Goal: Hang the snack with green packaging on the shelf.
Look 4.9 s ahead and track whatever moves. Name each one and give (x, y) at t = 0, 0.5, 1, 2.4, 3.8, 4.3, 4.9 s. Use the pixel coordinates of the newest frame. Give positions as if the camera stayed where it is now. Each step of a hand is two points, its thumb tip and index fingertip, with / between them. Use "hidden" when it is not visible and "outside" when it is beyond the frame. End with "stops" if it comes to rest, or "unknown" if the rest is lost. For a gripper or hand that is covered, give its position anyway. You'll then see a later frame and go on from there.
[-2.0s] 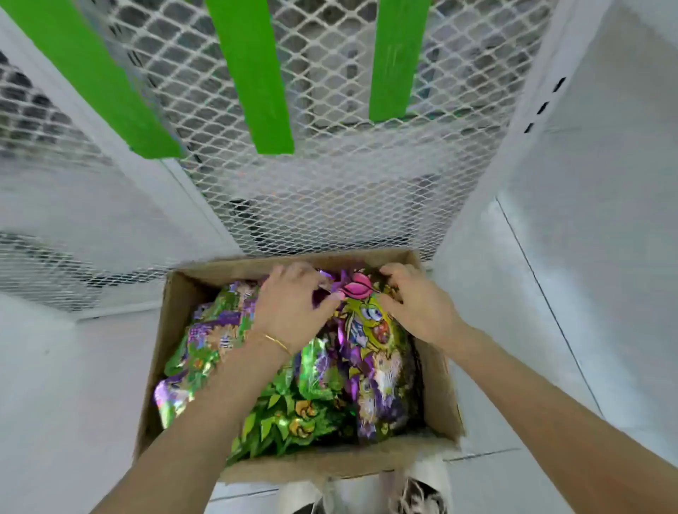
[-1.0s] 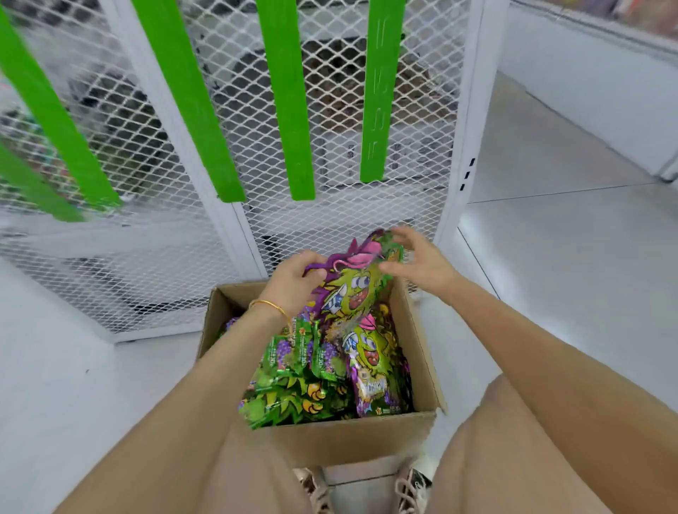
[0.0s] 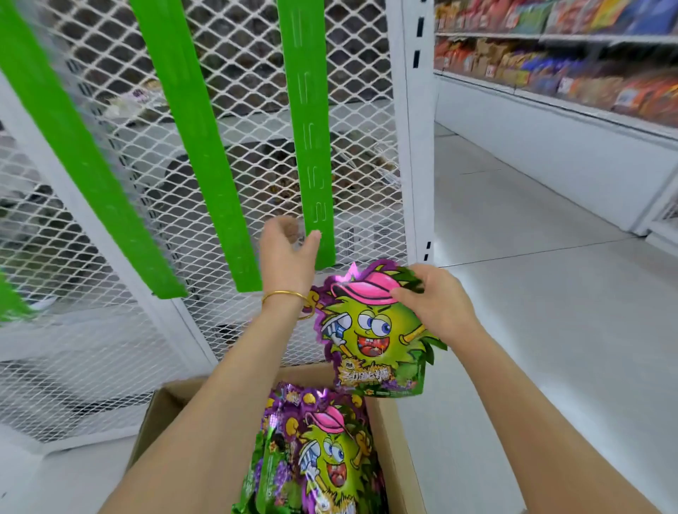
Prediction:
green and purple cartoon snack packet: (374, 331) (361, 318) (360, 318) (357, 319) (325, 290) stops
green and purple cartoon snack packet: (334, 458) (334, 458) (334, 458) (334, 458) (334, 458) (337, 476) (331, 473)
left hand: (319, 229)/(297, 220) (322, 218)/(301, 219) (330, 232)/(328, 232) (339, 227)/(328, 254) (315, 269)/(307, 230) (275, 363)/(279, 342) (316, 414)/(313, 384)
right hand: (388, 285)/(393, 286) (365, 271)/(377, 276) (356, 254)/(371, 258) (345, 262)/(364, 263) (368, 285)/(374, 279) (324, 427)/(315, 396) (355, 419)/(344, 400)

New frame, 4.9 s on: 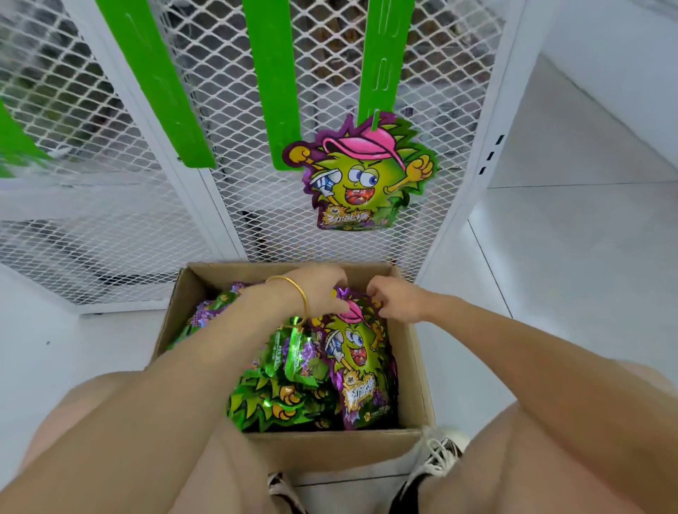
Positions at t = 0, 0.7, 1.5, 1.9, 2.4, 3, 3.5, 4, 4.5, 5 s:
green and purple cartoon snack packet: (357, 355) (357, 351) (398, 199) (405, 150) (411, 142) (396, 164) (376, 149) stops
green and purple cartoon snack packet: hidden hidden (350, 338) (350, 338) (350, 338) (350, 338) (350, 338) (352, 356) (338, 294) (395, 249)
left hand: (351, 302)/(346, 276) (320, 294)/(322, 268) (380, 64)/(364, 26) (413, 37)/(403, 60) (419, 21)/(392, 70) (406, 76)/(411, 63) (325, 192)/(339, 152) (285, 249)/(290, 224) (302, 289)/(275, 239) (333, 277)/(340, 270)
right hand: (381, 314)/(371, 297) (353, 301)/(360, 298) (403, 141)/(400, 136) (422, 86)/(423, 94) (434, 38)/(442, 47) (421, 82)/(433, 89) (366, 230)/(368, 223) (312, 328)/(308, 297) (373, 243)/(371, 223) (472, 235)/(475, 219)

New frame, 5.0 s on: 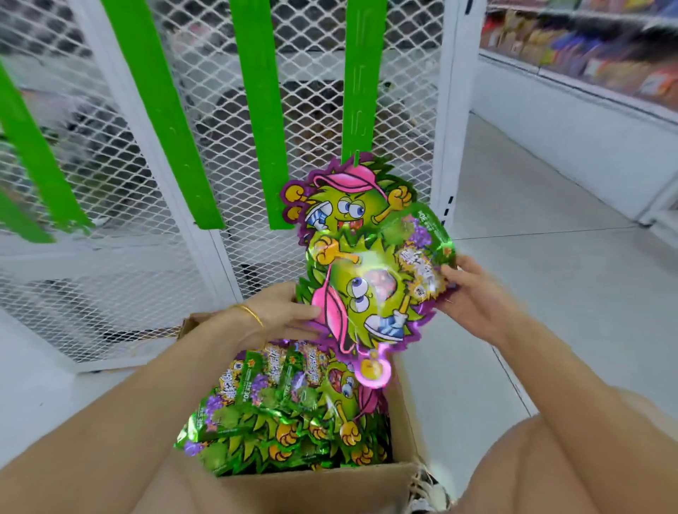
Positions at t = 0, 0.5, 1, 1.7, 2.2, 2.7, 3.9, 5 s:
green and purple cartoon snack packet: (373, 288) (361, 287) (382, 186) (374, 182) (367, 196) (354, 190) stops
green and purple cartoon snack packet: (341, 390) (341, 390) (341, 390) (341, 390) (341, 390) (341, 390) (340, 394) (316, 358)
left hand: (322, 314)/(327, 307) (356, 221)/(357, 218) (359, 90)/(352, 92) (364, 73)/(359, 100) (354, 73)/(349, 111) (318, 151)/(321, 125) (259, 315)/(265, 309) (267, 361)/(271, 344)
right hand: (431, 273)/(432, 260) (351, 235)/(349, 219) (384, 116)/(387, 119) (382, 109)/(402, 105) (368, 131)/(384, 128) (388, 150)/(395, 133) (314, 366)/(313, 328) (355, 344)/(354, 326)

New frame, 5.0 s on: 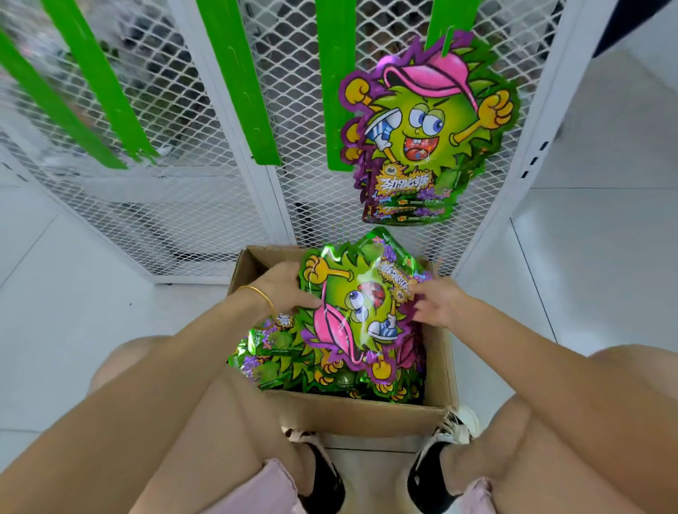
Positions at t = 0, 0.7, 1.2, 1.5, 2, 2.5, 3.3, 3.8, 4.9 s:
green and purple cartoon snack packet: (362, 302) (359, 287) (431, 189) (482, 76) (476, 71) (464, 98) (426, 173) stops
green and purple cartoon snack packet: hidden hidden (384, 322) (384, 322) (384, 322) (384, 322) (376, 332) (374, 330) (370, 299)
left hand: (318, 302)/(322, 287) (328, 259)/(321, 247) (424, 99)/(416, 68) outside outside outside (318, 244)/(323, 231) (326, 248)/(329, 236) (385, 257)/(374, 255)
right hand: (404, 295)/(404, 277) (390, 253)/(388, 242) (437, 119)/(428, 105) outside outside outside (349, 325)/(362, 287) (349, 305)/(359, 289) (395, 262)/(394, 230)

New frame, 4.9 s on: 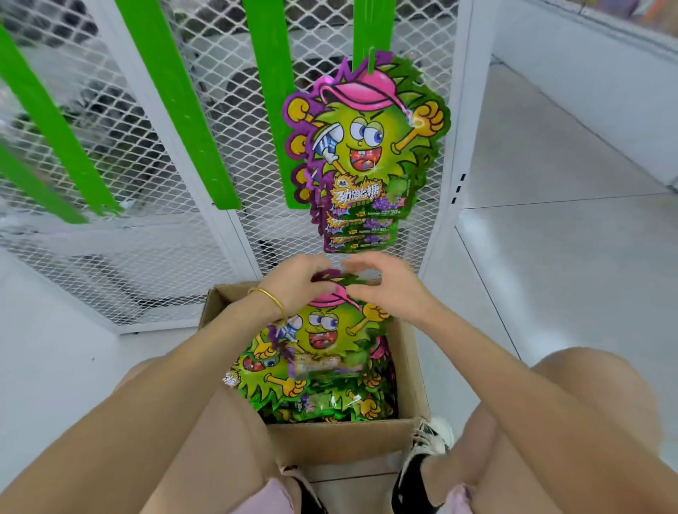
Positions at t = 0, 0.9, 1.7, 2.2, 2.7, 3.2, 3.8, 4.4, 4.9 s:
green and purple cartoon snack packet: (331, 323) (406, 137) (390, 98) (382, 112) (371, 185) stops
green and purple cartoon snack packet: (277, 302) (277, 302) (277, 302) (277, 302) (277, 302) (257, 299) (332, 238) (404, 44) (399, 44)
left hand: (340, 284)/(330, 282) outside outside (358, 51)/outside (273, 256)/(270, 229) (254, 263)/(250, 245) (326, 209)/(320, 201) outside outside
right hand: (349, 287)/(345, 258) (412, 55)/(422, 65) outside (397, 28)/(423, 10) (314, 311)/(317, 297) (296, 317)/(298, 310) (346, 208)/(352, 213) outside outside

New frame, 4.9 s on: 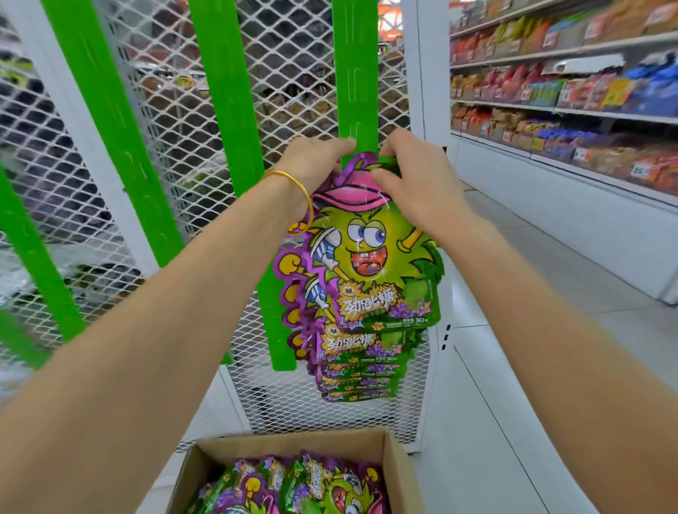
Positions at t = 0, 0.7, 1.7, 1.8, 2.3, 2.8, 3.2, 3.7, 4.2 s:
green and purple cartoon snack packet: (371, 244) (354, 263) stops
green and purple cartoon snack packet: (339, 491) (339, 491) (318, 471) (300, 477) (317, 466) (346, 437) (377, 256) (372, 202) (362, 226)
left hand: (355, 138)/(345, 165) (296, 330)/(296, 284) (260, 424)/(257, 418) (261, 422)/(256, 425) (290, 469)/(285, 451) (300, 436)/(283, 393) (335, 137)/(319, 118) (341, 89)/(339, 116) (340, 112)/(339, 128)
right hand: (370, 164)/(383, 156) (357, 283)/(356, 270) (309, 466)/(300, 461) (322, 476)/(299, 470) outside/(351, 443) (361, 394)/(364, 401) (381, 181)/(383, 184) (360, 100)/(362, 88) (364, 140)/(370, 126)

